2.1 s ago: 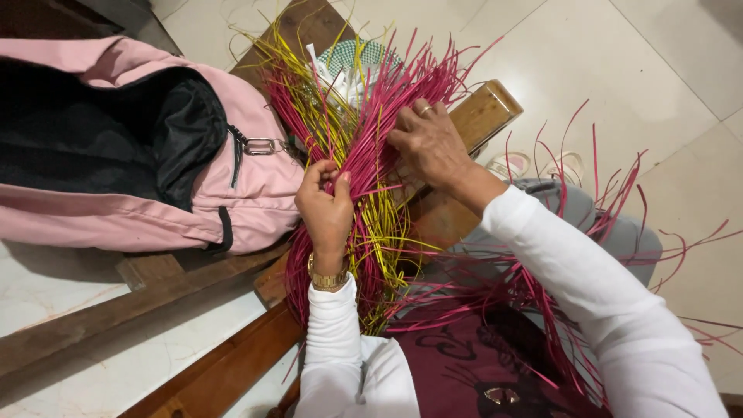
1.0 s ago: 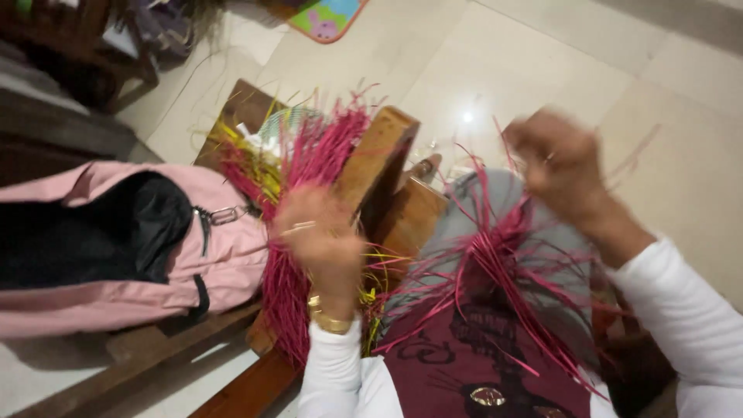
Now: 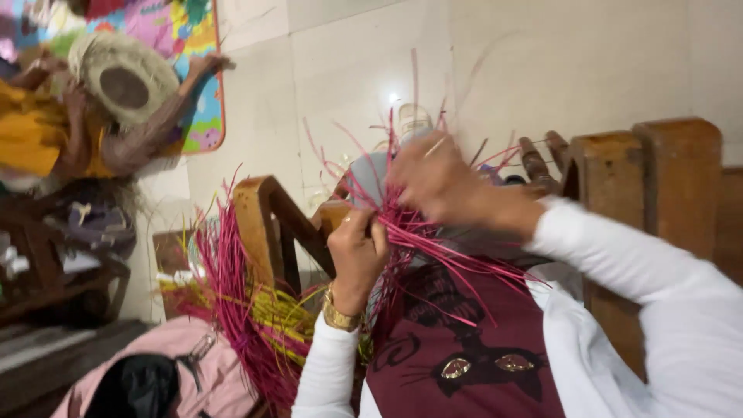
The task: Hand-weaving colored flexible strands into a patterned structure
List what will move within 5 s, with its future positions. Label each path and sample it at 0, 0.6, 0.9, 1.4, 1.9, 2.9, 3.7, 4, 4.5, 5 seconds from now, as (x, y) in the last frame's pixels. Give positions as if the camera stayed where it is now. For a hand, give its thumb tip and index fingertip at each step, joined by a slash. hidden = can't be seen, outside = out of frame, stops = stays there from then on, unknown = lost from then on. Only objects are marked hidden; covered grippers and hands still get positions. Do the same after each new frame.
tied bundle of magenta strands: (234, 316) (234, 316) (234, 316) (234, 316) (234, 316) (234, 316) (239, 322) (240, 319) (249, 320) (243, 330)
single magenta strand: (389, 200) (411, 177) (426, 168) (369, 219) (390, 191) (327, 275) hidden hidden hidden hidden
left hand: (371, 220)/(378, 215) (358, 278)/(370, 274) (349, 266)/(355, 264) (365, 224)/(372, 221) (371, 242)/(381, 246) (315, 288)/(297, 274) (232, 347)/(243, 337) (241, 355)/(248, 337) (254, 352)/(260, 351) (252, 331)/(261, 336)
right hand: (437, 154)/(430, 157) (461, 69)/(462, 73) (490, 43)/(499, 44) (375, 218)/(371, 222) (412, 145)/(412, 147) (345, 261)/(343, 263) (394, 221)/(390, 218) (390, 224)/(388, 222) (297, 331)/(285, 329) (236, 373)/(241, 354)

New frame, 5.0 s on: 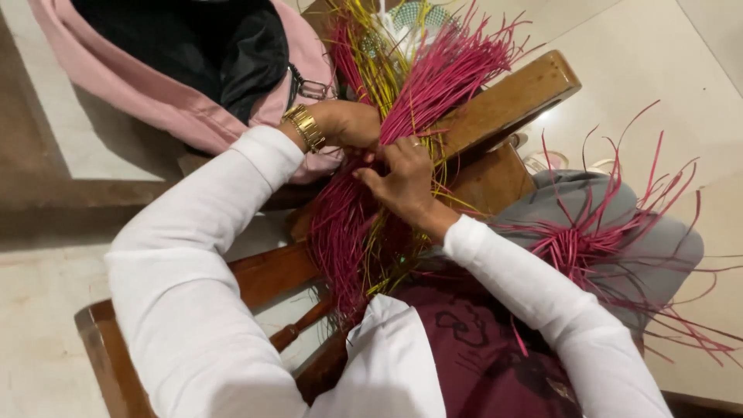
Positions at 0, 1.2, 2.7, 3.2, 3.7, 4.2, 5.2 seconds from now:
tied bundle of magenta strands: (383, 139) (419, 98) (413, 112) (417, 104) (389, 116) stops
single magenta strand: hidden hidden hidden (619, 12) (594, 180) (661, 266) (625, 249)
left hand: (381, 147)/(378, 159) (420, 97)/(419, 70) (416, 90)/(411, 66) (412, 82)/(429, 60) (592, 130)/(613, 103) (641, 269)/(662, 268) (584, 251)/(592, 258)
right hand: (359, 168)/(380, 162) (446, 114)/(445, 84) (435, 82)/(431, 88) (667, 15)/(654, 7) (657, 212)/(659, 188) (667, 277)/(661, 266) (694, 270)/(673, 264)

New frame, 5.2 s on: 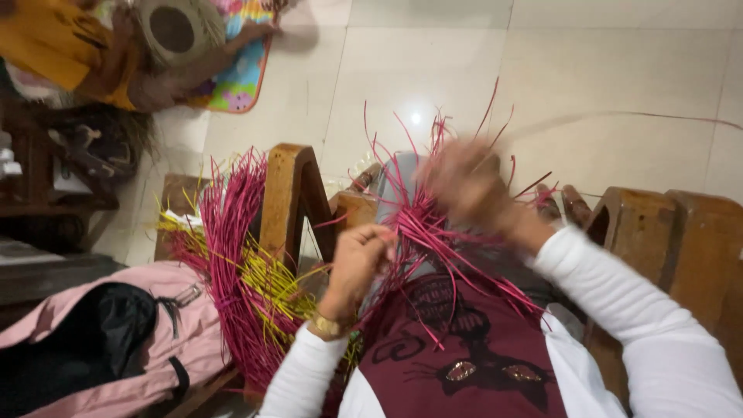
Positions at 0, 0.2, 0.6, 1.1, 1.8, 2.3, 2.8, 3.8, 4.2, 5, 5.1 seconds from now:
single magenta strand: (409, 209) (398, 231) (416, 214) (430, 162) (398, 223) (428, 190) (434, 162) (389, 193) (366, 194) (391, 206) (391, 207)
left hand: (385, 237)/(392, 236) (399, 243)/(405, 242) (397, 256)/(405, 256) (297, 290)/(301, 288) (394, 237)/(403, 230) (355, 289)/(360, 284) (322, 233)/(317, 240) (322, 220)/(342, 225) (311, 243)/(324, 253) (391, 207)/(392, 208) (394, 207)/(395, 207)
right hand: (458, 176)/(449, 183) (413, 241)/(398, 234) (440, 179)/(431, 174) (590, 56)/(583, 52) (403, 225)/(405, 227) (507, 121)/(505, 122) (538, 73)/(538, 91) (420, 191)/(416, 195) (416, 199)/(411, 201) (428, 190)/(431, 194) (420, 209)/(414, 204)

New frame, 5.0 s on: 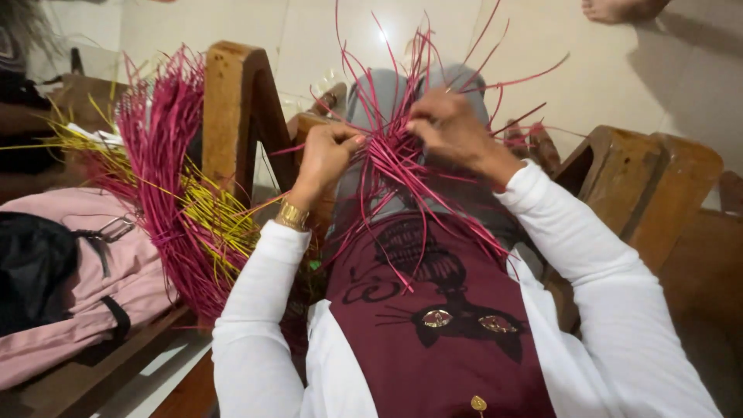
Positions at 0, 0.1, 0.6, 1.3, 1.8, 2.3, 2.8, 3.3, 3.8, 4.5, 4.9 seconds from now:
magenta woven piece with loose ends: (385, 145) (383, 146) (380, 147) (377, 147) (382, 148) (383, 148) (386, 155) (388, 156) (393, 161) (387, 155) (388, 157)
left hand: (365, 138)/(366, 140) (368, 138)/(369, 138) (373, 133)/(374, 135) (359, 124)/(360, 124) (376, 143)/(377, 150) (375, 150)/(380, 148) (377, 149)/(378, 152) (379, 154)/(379, 154) (384, 157)/(380, 162) (383, 158)/(380, 150) (381, 157)/(381, 153)
right hand: (410, 120)/(413, 126) (398, 142)/(394, 136) (380, 154)/(382, 143) (388, 148)/(384, 144) (385, 145)/(375, 132) (381, 142)/(374, 132) (387, 143)/(380, 146) (389, 149)/(395, 144) (387, 187)/(392, 184) (386, 166)/(384, 152) (385, 153)/(386, 152)

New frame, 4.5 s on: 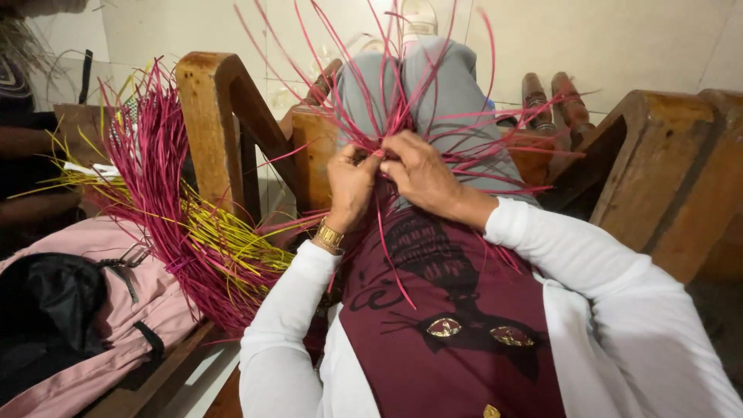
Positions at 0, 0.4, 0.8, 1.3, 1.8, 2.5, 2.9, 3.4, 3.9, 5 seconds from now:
left hand: (380, 153)/(376, 145) (379, 152)/(378, 148) (383, 151)/(372, 152) (366, 148)/(367, 148) (358, 150)/(370, 146) (361, 150)/(371, 153) (367, 149)/(375, 152) (369, 157)/(379, 158) (377, 156)/(379, 152) (378, 157)/(385, 153)
right hand: (383, 167)/(379, 152) (380, 153)/(381, 153) (299, 213)/(298, 209) (393, 128)/(386, 113) (375, 146)/(364, 140) (384, 163)/(383, 165) (383, 167)/(381, 168) (381, 156)/(382, 164) (380, 137)/(376, 139) (386, 156)/(383, 153)

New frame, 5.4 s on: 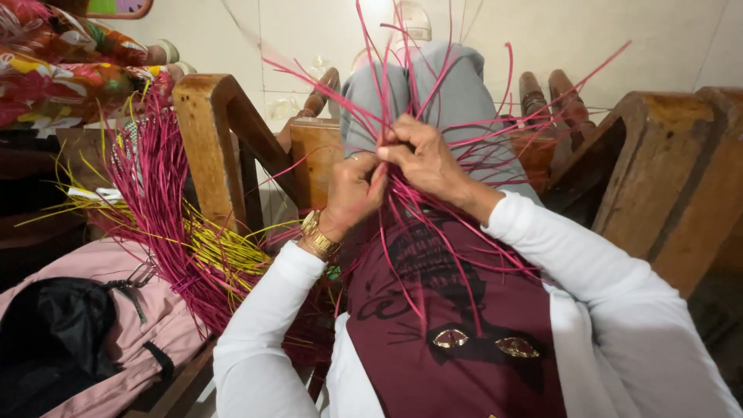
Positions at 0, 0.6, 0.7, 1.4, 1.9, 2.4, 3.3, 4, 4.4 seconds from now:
right hand: (377, 152)/(382, 149) (395, 144)/(396, 146) (394, 138)/(395, 138) (395, 188)/(383, 194) (380, 145)/(370, 139) (379, 203)/(380, 209) (365, 152)/(355, 149) (392, 178)/(388, 161) (385, 169)/(378, 155)

